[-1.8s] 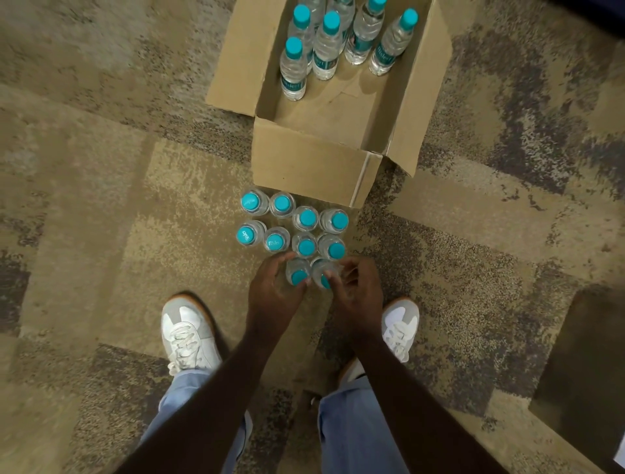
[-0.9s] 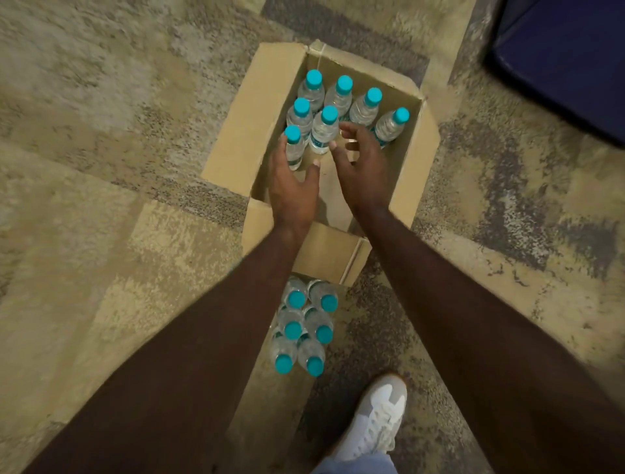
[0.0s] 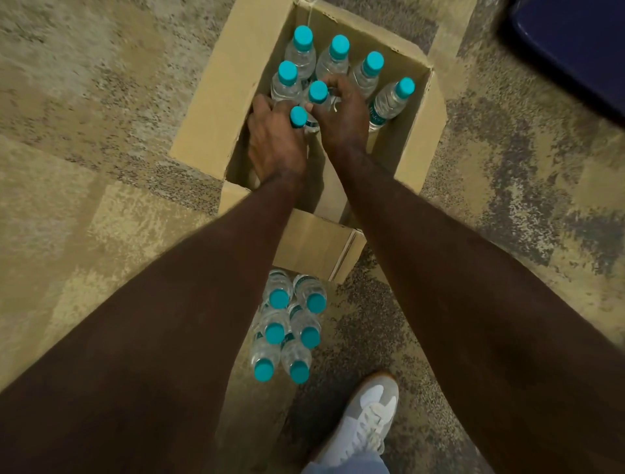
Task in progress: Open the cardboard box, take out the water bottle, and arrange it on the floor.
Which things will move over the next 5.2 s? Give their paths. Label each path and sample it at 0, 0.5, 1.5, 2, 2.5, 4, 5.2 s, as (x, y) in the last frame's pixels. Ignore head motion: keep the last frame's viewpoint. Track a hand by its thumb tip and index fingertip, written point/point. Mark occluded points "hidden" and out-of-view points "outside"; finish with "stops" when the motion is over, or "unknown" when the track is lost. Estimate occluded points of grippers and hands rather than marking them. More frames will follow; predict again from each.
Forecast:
water bottle with teal cap: (298, 122) (295, 122) (239, 285) (153, 421) (180, 368) (205, 353) (205, 353)
water bottle with teal cap: (316, 103) (343, 112) (349, 311) (236, 408) (223, 374) (230, 355) (230, 355)
left hand: (300, 123)/(287, 100) (310, 110)/(284, 90) (234, 292)/(215, 246) (152, 455)/(137, 403) (189, 382)/(175, 358) (158, 344)/(153, 320) (311, 89)/(281, 62)
right hand: (310, 105)/(321, 88) (344, 105)/(363, 92) (374, 332)/(404, 309) (237, 438)/(264, 399) (220, 403)/(226, 371) (239, 338)/(247, 309) (341, 72)/(358, 42)

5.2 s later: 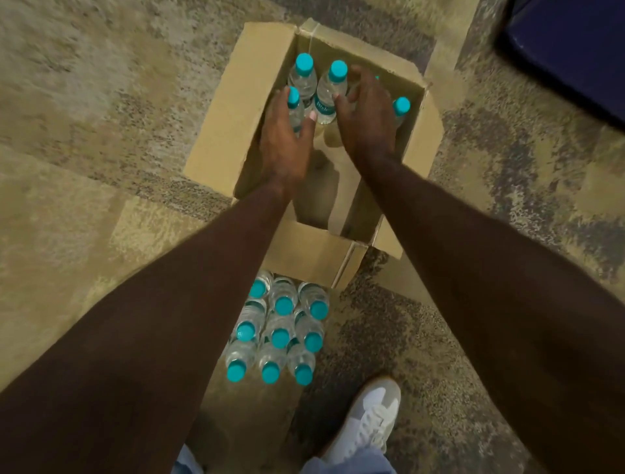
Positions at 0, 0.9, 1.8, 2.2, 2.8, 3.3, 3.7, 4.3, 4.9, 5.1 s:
water bottle with teal cap: (294, 108) (308, 122) (306, 165) (290, 212) (218, 390) (231, 408) (228, 391) (240, 381) (233, 401) (236, 395)
water bottle with teal cap: (331, 91) (329, 107) (357, 149) (356, 218) (284, 403) (268, 416) (268, 397) (272, 390) (263, 398) (266, 397)
left hand: (311, 114)/(283, 89) (308, 126)/(300, 101) (319, 169)/(309, 140) (295, 233)/(284, 188) (197, 447)/(188, 404) (224, 454)/(221, 411) (226, 418)/(221, 392) (239, 407)/(235, 395) (230, 427)/(229, 396) (225, 405)/(229, 375)
right hand: (339, 96)/(354, 68) (336, 106)/(339, 89) (366, 148)/(388, 124) (371, 229)/(399, 200) (282, 459)/(308, 407) (252, 459)/(268, 427) (260, 434)/(272, 406) (268, 428)/(272, 397) (265, 434)/(271, 400) (278, 403)/(287, 368)

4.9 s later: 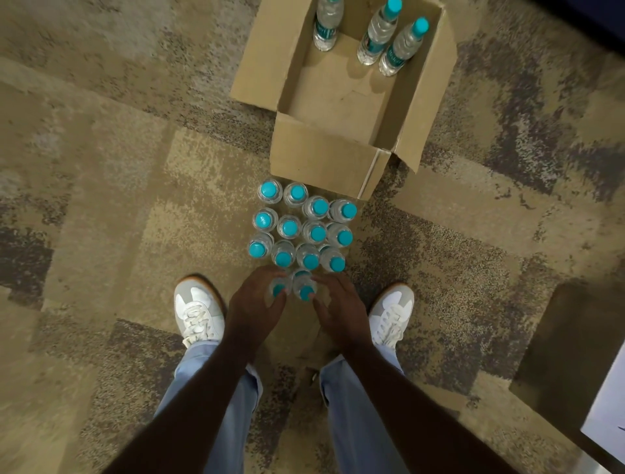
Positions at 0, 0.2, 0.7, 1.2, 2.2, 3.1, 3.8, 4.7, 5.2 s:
water bottle with teal cap: (379, 32) (379, 32) (379, 32) (379, 32) (380, 37) (377, 56) (327, 245) (213, 295) (224, 277)
water bottle with teal cap: (404, 46) (404, 46) (404, 46) (404, 46) (403, 52) (417, 79) (377, 253) (255, 282) (253, 284)
left hand: (286, 288)/(282, 271) (289, 254)/(288, 238) (346, 112)/(341, 74) (381, 50)/(372, 7) (386, 30)/(381, 6) (388, 43)/(382, 9) (321, 256)/(317, 223) (201, 310)/(191, 284) (218, 285)/(214, 268)
right hand: (313, 294)/(314, 275) (327, 256)/(330, 239) (368, 108)/(391, 78) (398, 41)/(431, 5) (410, 46)/(423, 30) (433, 65)/(454, 42) (388, 261)/(403, 231) (256, 292)/(269, 262) (255, 297)/(257, 281)

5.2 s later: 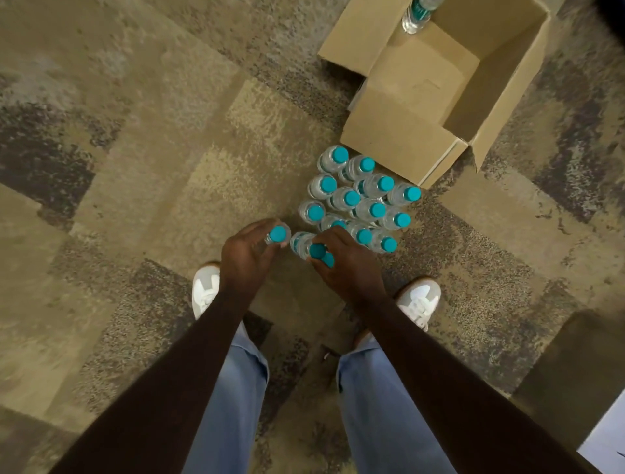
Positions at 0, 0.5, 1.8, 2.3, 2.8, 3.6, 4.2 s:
water bottle with teal cap: (278, 235) (278, 236) (294, 262) stops
water bottle with teal cap: (420, 14) (420, 14) (420, 14) (420, 14) (420, 14) outside (469, 23)
left hand: (278, 239)/(277, 221) (278, 238)/(280, 228) (304, 271)/(296, 252) (340, 182)/(337, 167) (449, 44)/(440, 17) (437, 15)/outside (476, 46)/(483, 11)
right hand: (313, 258)/(319, 242) (311, 250)/(312, 231) (317, 246)/(315, 229) (380, 178)/(384, 155) (458, 58)/(467, 34) outside (492, 15)/(504, 0)

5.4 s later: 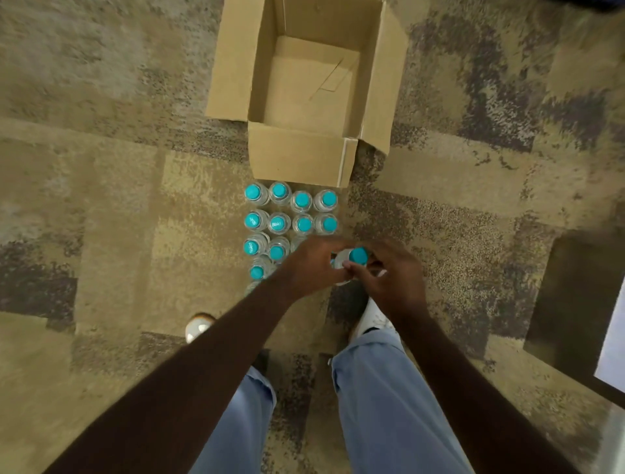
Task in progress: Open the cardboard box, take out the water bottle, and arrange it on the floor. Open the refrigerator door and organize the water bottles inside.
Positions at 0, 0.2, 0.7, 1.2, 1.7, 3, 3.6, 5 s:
water bottle with teal cap: (350, 259) (353, 281) (336, 282) (325, 274) (319, 273) (331, 296) (331, 296) hidden
left hand: (356, 271)/(358, 249) (353, 290)/(355, 262) (333, 299)/(336, 270) (313, 290)/(323, 272) (292, 282)/(297, 254) unknown
right hand: (349, 264)/(359, 248) (348, 286)/(354, 268) (334, 290)/(336, 278) (324, 282)/(327, 273) (310, 274)/(322, 255) unknown

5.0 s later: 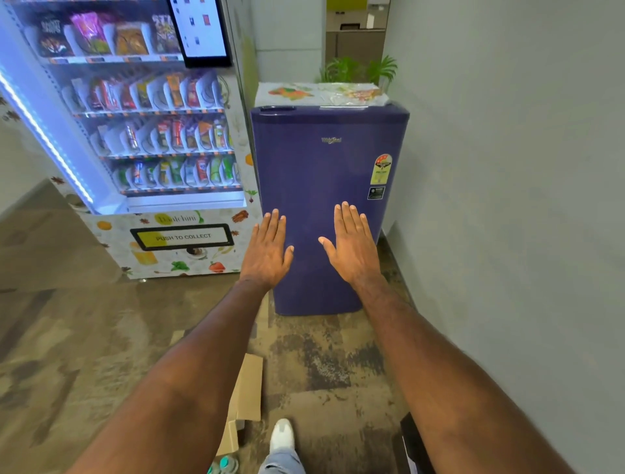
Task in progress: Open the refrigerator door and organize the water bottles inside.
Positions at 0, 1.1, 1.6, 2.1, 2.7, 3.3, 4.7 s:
purple refrigerator door: (322, 210) (322, 210) (338, 212) (338, 215) (337, 216) (339, 228) (429, 268)
left hand: (290, 244)/(279, 216) (254, 127)/(249, 115) (256, 90)/(252, 86) (273, 95)/(269, 89) (271, 109)/(269, 104) (276, 103)/(272, 97) (290, 106)/(286, 98)
right hand: (323, 237)/(341, 207) (273, 127)/(281, 107) (266, 105)/(271, 104) (267, 105)/(272, 105) (264, 99)/(270, 107) (272, 109)/(284, 119) (387, 134)/(410, 110)

